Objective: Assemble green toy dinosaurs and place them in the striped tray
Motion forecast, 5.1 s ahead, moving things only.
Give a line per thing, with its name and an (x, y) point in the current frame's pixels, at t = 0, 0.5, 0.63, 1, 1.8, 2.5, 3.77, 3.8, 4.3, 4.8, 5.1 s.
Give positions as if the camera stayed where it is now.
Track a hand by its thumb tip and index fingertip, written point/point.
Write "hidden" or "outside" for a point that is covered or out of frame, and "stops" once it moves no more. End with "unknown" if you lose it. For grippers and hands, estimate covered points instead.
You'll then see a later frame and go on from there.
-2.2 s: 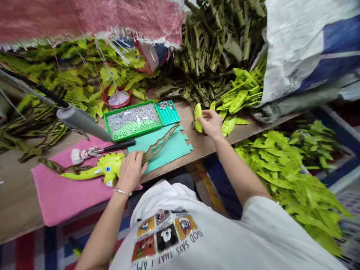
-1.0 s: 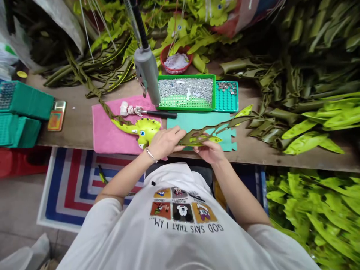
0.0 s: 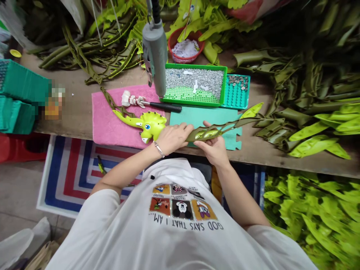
green dinosaur toy bow: (154, 127) (152, 126) (151, 126) (153, 123) (152, 123) (151, 124) (151, 125) (151, 125) (151, 109) (149, 124) (153, 128)
lime green plastic limb cover: (251, 111) (251, 111) (254, 109) (265, 108) (197, 132) (192, 139) (200, 133) (200, 133) (214, 125) (196, 136) (204, 134)
left hand: (186, 141)/(187, 130) (184, 139)/(185, 132) (187, 142)/(184, 132) (189, 132)/(190, 135) (200, 124)/(182, 133) (199, 123)/(190, 140) (176, 136)/(186, 126) (175, 135)/(186, 125) (190, 119)/(196, 110) (161, 140)/(173, 124) (134, 127)/(143, 113)
right hand: (194, 141)/(201, 128) (211, 139)/(213, 133) (235, 128)/(232, 123) (263, 110)/(253, 102) (201, 137)/(197, 131) (195, 142)/(192, 139) (208, 135)/(220, 129) (204, 137)/(220, 128) (190, 124)/(184, 118) (181, 140)/(176, 133) (181, 138)/(177, 128)

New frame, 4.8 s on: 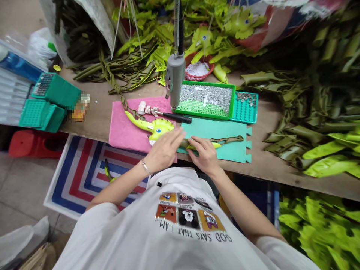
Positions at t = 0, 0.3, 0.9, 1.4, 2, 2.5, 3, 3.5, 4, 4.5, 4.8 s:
green dinosaur toy bow: (162, 131) (165, 135) (201, 140) (202, 140) (202, 140) (202, 140) (202, 141) (198, 138) stops
lime green plastic limb cover: (207, 146) (216, 144) (247, 141) stops
handful of small screws: hidden hidden hidden (218, 98) (213, 98) (203, 106) (186, 140) (185, 151) (180, 154) (177, 154) (176, 153)
left hand: (172, 146)/(185, 132) (148, 133)/(158, 121) (183, 143)/(191, 129) (214, 105)/(216, 99) (212, 95)/(218, 88) (205, 98)/(209, 94) (184, 132)/(192, 130) (184, 143)/(193, 140) (180, 146)/(187, 141) (175, 146)/(181, 141) (175, 146)/(181, 141)
right hand: (191, 148)/(187, 141) (192, 147)/(188, 136) (241, 108)/(232, 104) (224, 97)/(218, 89) (217, 95)/(215, 89) (221, 111)/(231, 100) (212, 135)/(212, 130) (198, 145)/(196, 140) (194, 149)/(193, 141) (193, 140)/(192, 139) (189, 146)/(189, 143)

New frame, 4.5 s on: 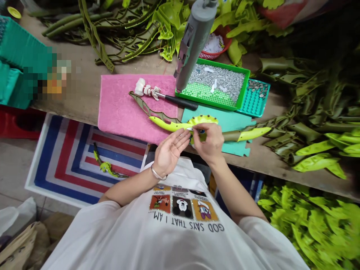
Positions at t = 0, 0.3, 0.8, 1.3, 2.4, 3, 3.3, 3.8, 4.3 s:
green dinosaur toy bow: (202, 125) (202, 125) (202, 125) (202, 125) (202, 125) (202, 125) (199, 131) (202, 132) (195, 133)
gray electric screwdriver: (195, 41) (195, 41) (195, 41) (195, 41) (195, 41) (195, 41) (195, 41) (194, 44) (179, 67)
handful of small screws: (177, 144) (176, 143) (183, 151) (179, 149) (162, 139) (143, 133) hidden hidden hidden
left hand: (175, 135)/(184, 130) (176, 135)/(184, 130) (184, 142)/(192, 139) (180, 140)/(188, 137) (157, 131)/(165, 122) (142, 125)/(141, 116) (147, 121)/(150, 116) (177, 125)/(163, 119) (179, 123)/(164, 122)
right hand: (196, 129)/(196, 128) (192, 137)/(193, 133) (197, 146)/(202, 143) (201, 146)/(204, 146) (176, 130)/(178, 128) (160, 121)/(159, 118) (157, 119)/(155, 116) (175, 82)/(188, 59) (150, 90)/(159, 80)

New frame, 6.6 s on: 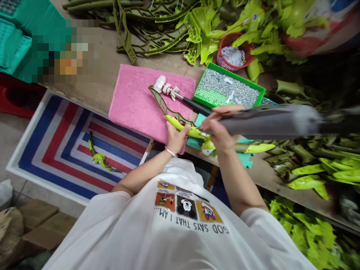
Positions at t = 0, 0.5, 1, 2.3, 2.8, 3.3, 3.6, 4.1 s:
green dinosaur toy bow: (208, 142) (211, 138) (215, 138) (216, 137) (213, 137) (213, 134) (199, 132) (200, 131)
gray electric screwdriver: (264, 122) (275, 136) (303, 136) (327, 163) (282, 163) (271, 156) outside (288, 83)
left hand: (192, 124)/(176, 121) (194, 123)/(176, 121) (194, 124)/(175, 121) (207, 153)/(198, 123) (212, 153)/(217, 129) (209, 151)/(216, 127) (193, 147)/(202, 123) (207, 148)/(214, 116)
right hand: (210, 120)/(216, 112) (223, 128)/(232, 123) (240, 128)/(246, 119) (271, 148)/(259, 151) (228, 152)/(234, 144) (221, 151)/(226, 142) (295, 100)/(303, 93) (254, 80)/(256, 87)

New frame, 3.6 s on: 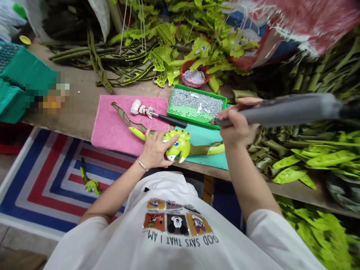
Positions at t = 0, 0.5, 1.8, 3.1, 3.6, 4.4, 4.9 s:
green dinosaur toy bow: (178, 145) (180, 144) (177, 141) (158, 140) (160, 140) (155, 140) (155, 141)
gray electric screwdriver: (278, 111) (233, 95) (232, 151) (221, 95) (250, 129) (252, 110) (221, 96)
left hand: (175, 160)/(179, 136) (189, 159)/(187, 129) (186, 152)/(185, 128) (188, 158)/(184, 135) (188, 155)/(184, 137) (185, 156)/(180, 141) (187, 156)/(181, 139)
right hand: (230, 111)/(236, 105) (207, 97)/(213, 101) (191, 151)/(197, 145) (193, 97)/(201, 97) (207, 129)/(213, 121) (204, 120)/(208, 109) (196, 97)/(201, 101)

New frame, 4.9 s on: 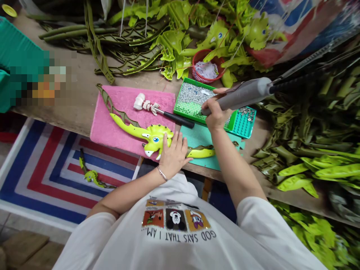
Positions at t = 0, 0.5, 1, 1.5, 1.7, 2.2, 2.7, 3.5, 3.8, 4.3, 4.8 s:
green dinosaur toy bow: (158, 140) (158, 140) (159, 139) (158, 139) (154, 137) (154, 137) (154, 136) (155, 136) (156, 137) (154, 143) (124, 165)
lime green plastic limb cover: (202, 153) (202, 153) (202, 153) (202, 153) (202, 153) (202, 153) (202, 153) (202, 153) (202, 153) (195, 160) (143, 129)
gray electric screwdriver: (240, 96) (253, 98) (252, 167) (274, 132) (285, 116) (249, 97) (301, 137) (262, 161) (278, 130) (235, 97) (232, 96)
left hand: (191, 158)/(186, 139) (192, 157)/(186, 138) (192, 156)/(187, 139) (189, 156)/(185, 138) (189, 155)/(183, 136) (190, 156)/(184, 136) (198, 157)/(203, 142) (197, 157)/(203, 142) (188, 156)/(197, 140) (134, 139)/(146, 123) (113, 176)/(105, 159)
right hand: (210, 96)/(214, 100) (218, 98)/(222, 96) (204, 158)/(207, 155) unknown

